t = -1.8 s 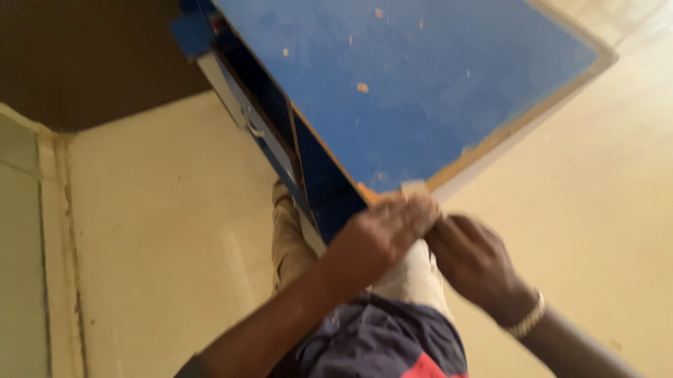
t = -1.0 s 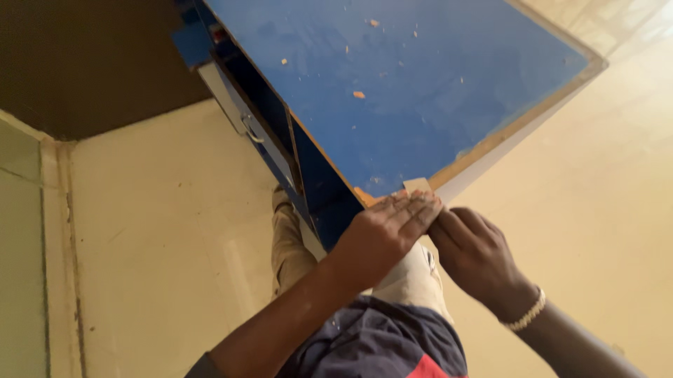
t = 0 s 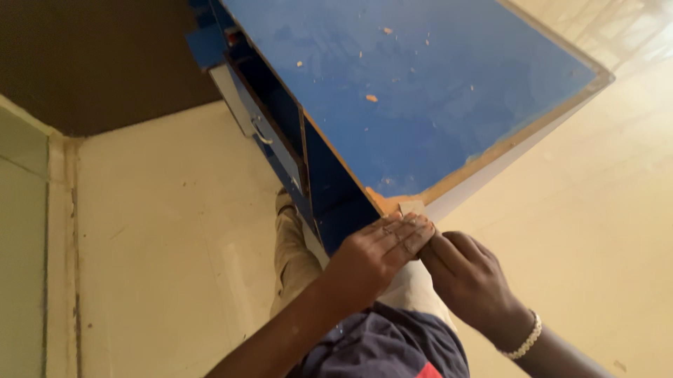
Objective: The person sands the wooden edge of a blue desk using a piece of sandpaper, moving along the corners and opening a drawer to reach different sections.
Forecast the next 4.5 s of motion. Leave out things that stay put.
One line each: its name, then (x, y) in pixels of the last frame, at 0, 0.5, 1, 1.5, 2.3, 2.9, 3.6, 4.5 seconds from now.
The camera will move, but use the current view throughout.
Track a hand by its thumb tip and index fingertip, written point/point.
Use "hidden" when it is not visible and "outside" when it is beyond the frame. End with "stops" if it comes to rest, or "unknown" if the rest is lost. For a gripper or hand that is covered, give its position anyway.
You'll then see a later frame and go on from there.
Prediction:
flat beige sanding strip: (416, 214) (417, 201) (418, 207) (419, 206) (418, 199) (415, 193) (398, 210) (395, 211)
left hand: (410, 244)/(430, 215) (421, 245)/(429, 210) (424, 254)/(431, 218) (426, 255)/(432, 219) (418, 245)/(430, 214) (416, 232)/(430, 204) (406, 246)/(408, 213) (396, 247)/(402, 213)
right hand: (433, 257)/(418, 240) (431, 250)/(419, 238) (430, 256)/(417, 239) (435, 256)/(418, 238) (435, 256)/(419, 243) (432, 244)/(413, 233) (417, 252)/(396, 240) (413, 269)/(398, 246)

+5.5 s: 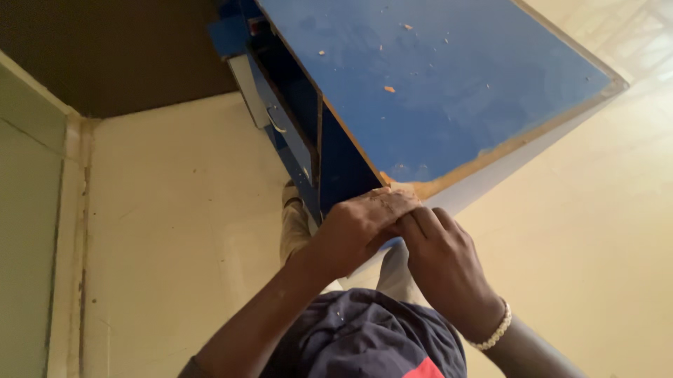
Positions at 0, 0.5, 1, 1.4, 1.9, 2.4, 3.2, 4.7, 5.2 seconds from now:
flat beige sanding strip: (406, 195) (404, 185) (420, 193) (463, 156) (489, 139) (485, 140) (461, 195) (408, 198) (402, 201)
left hand: (404, 232)/(411, 203) (404, 228)/(408, 200) (384, 219)/(377, 183) (379, 220)/(362, 185) (415, 227)/(419, 222) (408, 250)/(418, 230) (392, 220)/(411, 207) (395, 204)/(412, 213) (391, 206)/(404, 214)
right hand: (418, 254)/(400, 234) (418, 245)/(403, 229) (453, 211)/(434, 193) (479, 162)/(488, 150) (478, 156)/(493, 128) (483, 136)/(472, 130) (457, 213)/(464, 196) (406, 220)/(421, 209) (387, 223)/(403, 196)

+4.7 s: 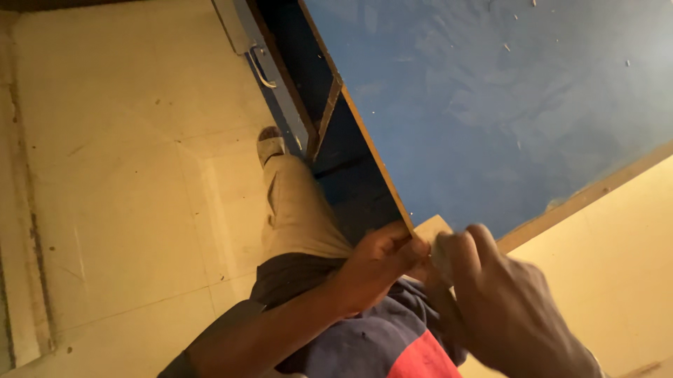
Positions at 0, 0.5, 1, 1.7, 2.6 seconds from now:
flat beige sanding strip: (436, 236) (429, 240) (427, 237) (423, 234) (420, 201)
left hand: (419, 240)/(435, 246) (413, 243)/(426, 251) (408, 235)/(417, 254) (406, 239)/(415, 238) (401, 206)/(405, 206)
right hand: (430, 267)/(451, 254) (407, 271)/(433, 238) (393, 268)/(432, 244) (393, 262)/(422, 239) (418, 255)/(403, 212)

